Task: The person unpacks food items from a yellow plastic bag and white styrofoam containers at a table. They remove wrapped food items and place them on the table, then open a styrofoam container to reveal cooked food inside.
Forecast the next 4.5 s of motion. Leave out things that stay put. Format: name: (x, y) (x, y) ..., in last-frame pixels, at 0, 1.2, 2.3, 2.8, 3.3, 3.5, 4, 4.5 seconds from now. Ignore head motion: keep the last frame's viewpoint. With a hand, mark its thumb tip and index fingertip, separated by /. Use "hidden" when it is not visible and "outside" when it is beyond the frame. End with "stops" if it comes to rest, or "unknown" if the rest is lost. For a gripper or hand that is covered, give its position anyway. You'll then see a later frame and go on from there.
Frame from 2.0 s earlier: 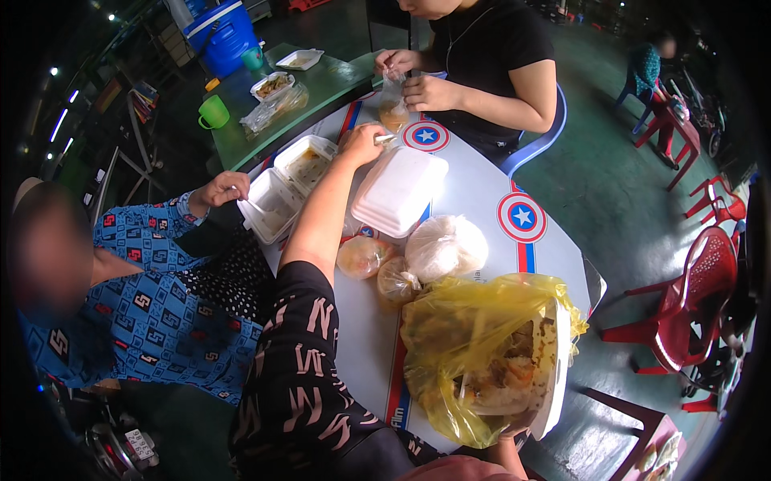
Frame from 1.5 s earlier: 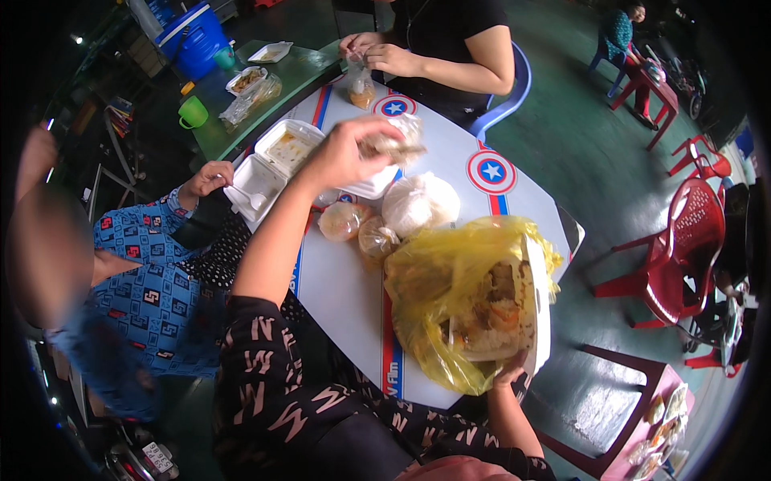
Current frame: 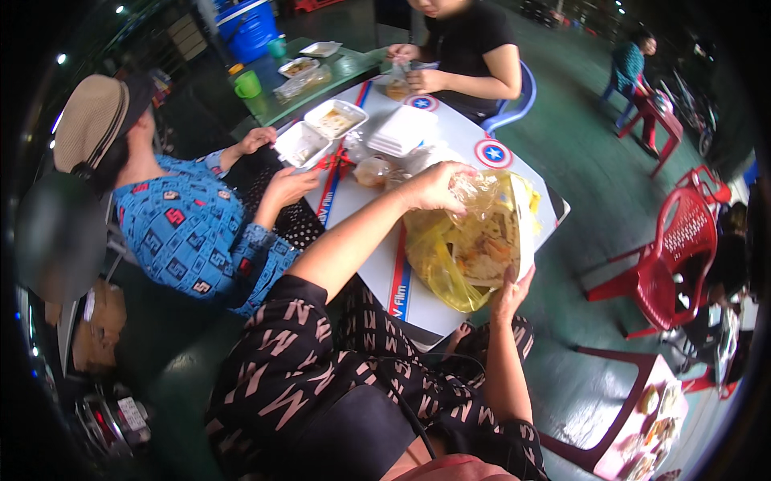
white styrofoam box with food: (504, 240) (491, 230) (481, 228) (483, 230) (485, 230) (488, 233) (484, 234) (479, 232)
white styrofoam clamshell container: (402, 131) (402, 131) (402, 131) (402, 131) (402, 131) (402, 131) (402, 131) (412, 119)
crumpled sauce-stained clear plastic bag: (475, 195) (369, 198) (364, 200) (373, 200) (368, 122) (386, 128) stops
small clear plastic wrapper: (357, 143) (357, 143) (357, 143) (357, 143) (356, 135) (356, 133) (356, 126) hidden
left hand: (460, 210)/(476, 173) (367, 187)/(370, 156) (377, 101)/(374, 113) (375, 219)/(364, 188) (367, 126)/(356, 117) (387, 121)/(371, 107) (351, 132)/(352, 124) (423, 82)/(415, 82)
right hand: (509, 266)/(527, 252) (510, 265)/(511, 247) (499, 256)/(497, 245) (500, 259)/(497, 246) (503, 265)/(502, 248) (506, 268)/(505, 253) (501, 264)/(497, 251) (499, 258)/(496, 248)

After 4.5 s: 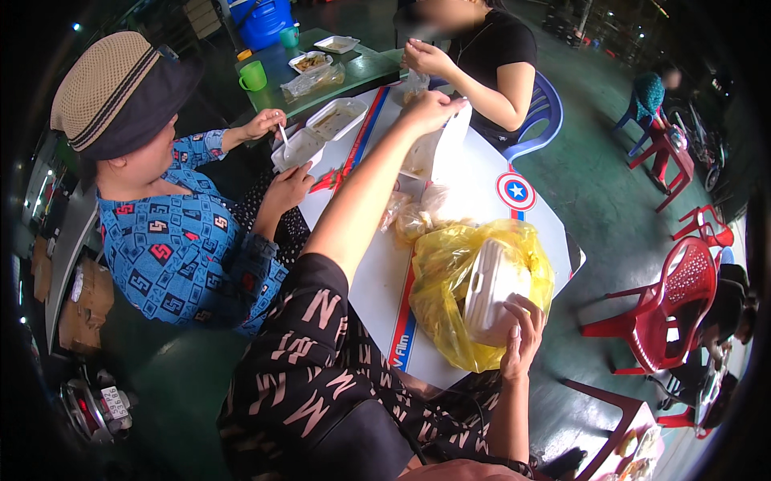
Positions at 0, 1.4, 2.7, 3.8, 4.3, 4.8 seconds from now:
white styrofoam box with food: (496, 292) (498, 293) (508, 290) (502, 277) (516, 275) (522, 292)
white styrofoam clamshell container: (438, 150) (415, 154) (409, 150) stops
left hand: (454, 106)/(444, 104) (388, 144)/(385, 138) (474, 272)/(480, 258) (476, 249)/(474, 258) (444, 197)/(445, 199) (324, 116)/(324, 119)
right hand: (514, 326)/(510, 308) (514, 309)/(521, 297) (527, 279)/(519, 270) (522, 268)/(522, 257) (541, 268)/(539, 257) (548, 285)/(546, 271)

